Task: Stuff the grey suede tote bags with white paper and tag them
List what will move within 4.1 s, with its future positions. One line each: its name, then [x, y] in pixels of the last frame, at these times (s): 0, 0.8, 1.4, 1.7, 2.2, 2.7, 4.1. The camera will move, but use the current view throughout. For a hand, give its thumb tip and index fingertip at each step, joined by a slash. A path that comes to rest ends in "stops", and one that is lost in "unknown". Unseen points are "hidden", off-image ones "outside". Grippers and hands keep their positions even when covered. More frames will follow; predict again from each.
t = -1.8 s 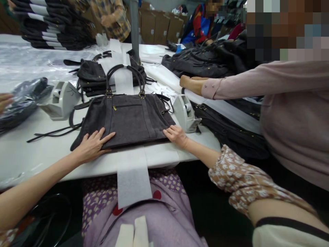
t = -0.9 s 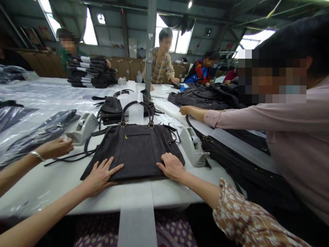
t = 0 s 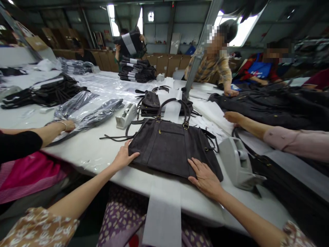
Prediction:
grey suede tote bag: [170, 148] [172, 150] [170, 143] [172, 142] [175, 143] [179, 142] [180, 143]
left hand: [138, 152]/[132, 139] [144, 156]/[144, 147] [215, 144]/[214, 147] [207, 161]/[213, 162] [214, 158]/[215, 157] [206, 153]/[210, 155] [204, 152]/[208, 141]
right hand: [188, 176]/[188, 160] [179, 173]/[184, 158] [179, 174]/[186, 159] [202, 174]/[201, 167] [209, 178]/[212, 173] [244, 172]/[237, 166] [218, 152]/[209, 153]

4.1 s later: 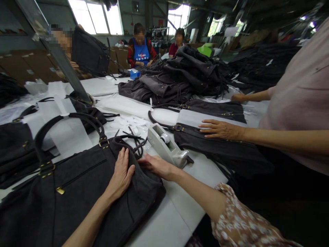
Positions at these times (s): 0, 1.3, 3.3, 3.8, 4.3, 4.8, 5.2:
grey suede tote bag: [82, 199] [79, 202] [95, 177] [92, 179] [96, 176] [85, 190] [87, 196]
white paper strip: [71, 137] [71, 137] [71, 137] [71, 137] [65, 136] [83, 183] [88, 184]
left hand: [132, 165]/[128, 149] [138, 171]/[137, 154] unknown
right hand: [139, 160]/[135, 163] [148, 180]/[140, 184] [89, 145]/[89, 139] [84, 138]/[89, 133] [52, 136]/[63, 131] [92, 202]/[77, 197] [111, 206]/[85, 203]

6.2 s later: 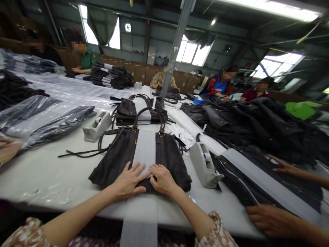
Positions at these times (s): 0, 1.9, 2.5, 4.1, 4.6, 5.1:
white paper strip: [145, 151] [146, 162] [146, 160] [147, 144] stops
right hand: [152, 176]/[149, 171] [151, 179]/[148, 178] [149, 170]/[153, 176] [145, 162]/[142, 158] unknown

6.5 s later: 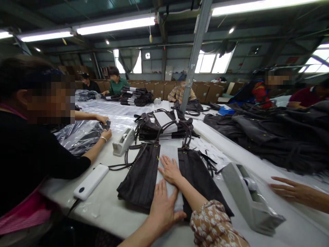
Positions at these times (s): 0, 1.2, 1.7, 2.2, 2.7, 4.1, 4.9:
left hand: [186, 214]/[176, 185] [185, 214]/[176, 190] [182, 216]/[176, 194] stops
right hand: [158, 168]/[159, 158] [167, 163]/[166, 158] unknown

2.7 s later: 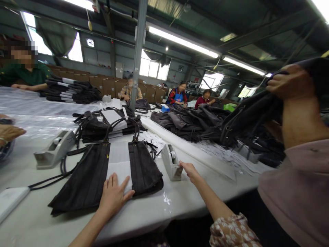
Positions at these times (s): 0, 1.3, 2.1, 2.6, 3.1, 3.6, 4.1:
piece of clear tape: hidden hidden [181, 172] [180, 181] [119, 158] [114, 157] [117, 160]
right hand: [180, 161]/[178, 166] [181, 173]/[182, 177] [180, 174]/[180, 180] [175, 180]/[174, 181] [123, 159]/[123, 160] [115, 160]/[112, 156] [110, 167]/[113, 158]

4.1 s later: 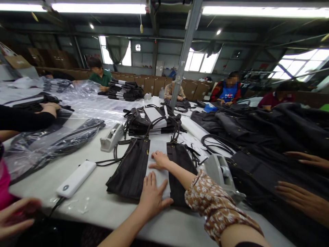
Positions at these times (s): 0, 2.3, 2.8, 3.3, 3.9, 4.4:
piece of clear tape: hidden hidden [225, 206] [218, 207] [206, 208] [164, 162]

